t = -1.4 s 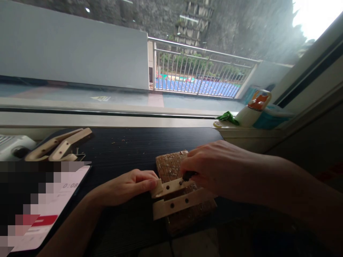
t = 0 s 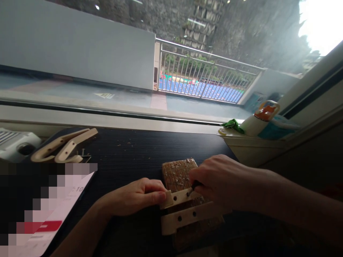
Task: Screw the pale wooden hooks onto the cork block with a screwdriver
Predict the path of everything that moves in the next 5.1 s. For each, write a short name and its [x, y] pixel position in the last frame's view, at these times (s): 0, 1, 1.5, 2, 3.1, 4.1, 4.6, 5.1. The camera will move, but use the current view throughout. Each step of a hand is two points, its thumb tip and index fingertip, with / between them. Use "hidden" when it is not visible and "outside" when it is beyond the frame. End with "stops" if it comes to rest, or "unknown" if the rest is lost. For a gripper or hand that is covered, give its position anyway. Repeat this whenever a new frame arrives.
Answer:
small black-handled screwdriver: [195, 186] [193, 188] [190, 192] [191, 191] [192, 189] [196, 188] [195, 192] [195, 188]
left hand: [169, 194]/[166, 207] [170, 196]/[167, 205] [167, 197]/[166, 203] [166, 198]/[170, 200] [167, 198]/[170, 203] stops
right hand: [200, 185]/[204, 191] [199, 187]/[200, 192] [196, 185]/[195, 188] [201, 189]/[199, 196] [200, 188]/[202, 198] [210, 190]/[208, 199] [211, 195]/[209, 207] [205, 187]/[206, 195]

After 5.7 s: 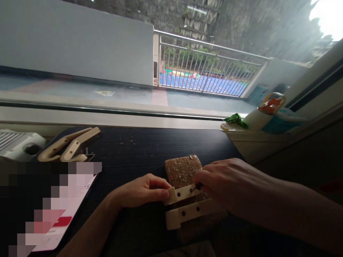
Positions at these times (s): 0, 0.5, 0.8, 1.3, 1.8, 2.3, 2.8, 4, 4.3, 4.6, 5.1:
right hand: [216, 190]/[209, 197] [213, 189]/[213, 198] [213, 187]/[209, 197] [210, 185]/[209, 189] [213, 182]/[212, 192] [216, 186]/[213, 194] [204, 179]/[208, 186] [210, 186]/[211, 192] [210, 186]/[207, 196] [200, 175]/[206, 183] [207, 187]/[206, 195]

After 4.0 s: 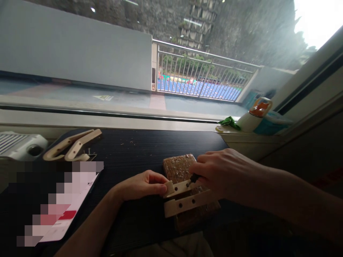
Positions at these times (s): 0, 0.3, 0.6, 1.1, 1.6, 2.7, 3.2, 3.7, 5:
right hand: [203, 177]/[203, 183] [202, 178]/[200, 186] [194, 169]/[199, 176] [201, 179]/[199, 185] [199, 176]/[201, 178] [208, 179]/[205, 187] [204, 176]/[206, 184] [202, 180]/[201, 186] [199, 179]/[205, 186]

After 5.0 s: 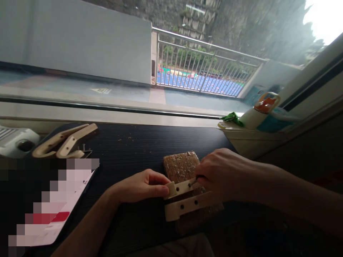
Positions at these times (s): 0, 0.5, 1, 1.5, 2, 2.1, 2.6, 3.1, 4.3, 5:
small black-handled screwdriver: [197, 178] [198, 182] [199, 176] [199, 182] [197, 177] [197, 177] [197, 183] [205, 177] [199, 181] [201, 181]
right hand: [204, 180]/[210, 187] [211, 184]/[210, 191] [202, 175]/[207, 182] [213, 183]/[213, 193] [197, 167]/[203, 174] [198, 168]/[205, 175] [203, 179]/[209, 188] [208, 179]/[208, 178] [211, 183]/[211, 192] [214, 181]/[211, 188]

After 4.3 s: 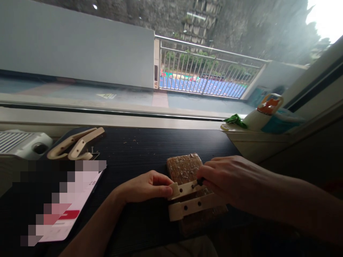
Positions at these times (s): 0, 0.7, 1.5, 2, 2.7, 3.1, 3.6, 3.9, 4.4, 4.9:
small black-handled screwdriver: [200, 181] [203, 182] [204, 178] [203, 176] [204, 177] [206, 177] [201, 178] [203, 178] [204, 178] [200, 183]
right hand: [212, 183]/[212, 192] [215, 182]/[212, 189] [212, 178]/[210, 183] [205, 169]/[212, 174] [212, 177]/[212, 184] [210, 180]/[211, 179] [205, 176]/[209, 183] [208, 179]/[211, 183] [211, 179]/[213, 184] [212, 182]/[213, 191]

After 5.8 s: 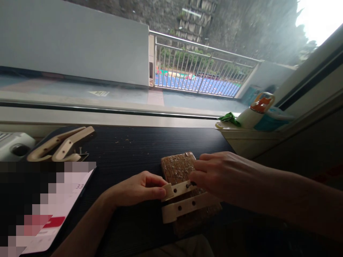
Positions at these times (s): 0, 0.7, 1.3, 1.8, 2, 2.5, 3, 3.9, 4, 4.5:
small black-handled screwdriver: [193, 183] [195, 181] [198, 167] [224, 163] [216, 168] [215, 173] [220, 158] [199, 172] [197, 177] hidden
left hand: [168, 193]/[173, 197] [169, 192]/[172, 197] [169, 193]/[172, 198] [167, 171]/[175, 176] [170, 172]/[179, 179] [170, 173]/[181, 180] [175, 194]/[177, 185] [173, 201]/[172, 190] [172, 202]/[172, 188] [172, 198]/[172, 186]
right hand: [203, 181]/[203, 190] [210, 182]/[205, 188] [188, 165]/[196, 169] [213, 160]/[212, 164] [204, 170]/[203, 172] [204, 175]/[202, 179] [209, 153]/[211, 162] [195, 181]/[194, 178] [202, 183]/[196, 181] [201, 181]/[206, 189]

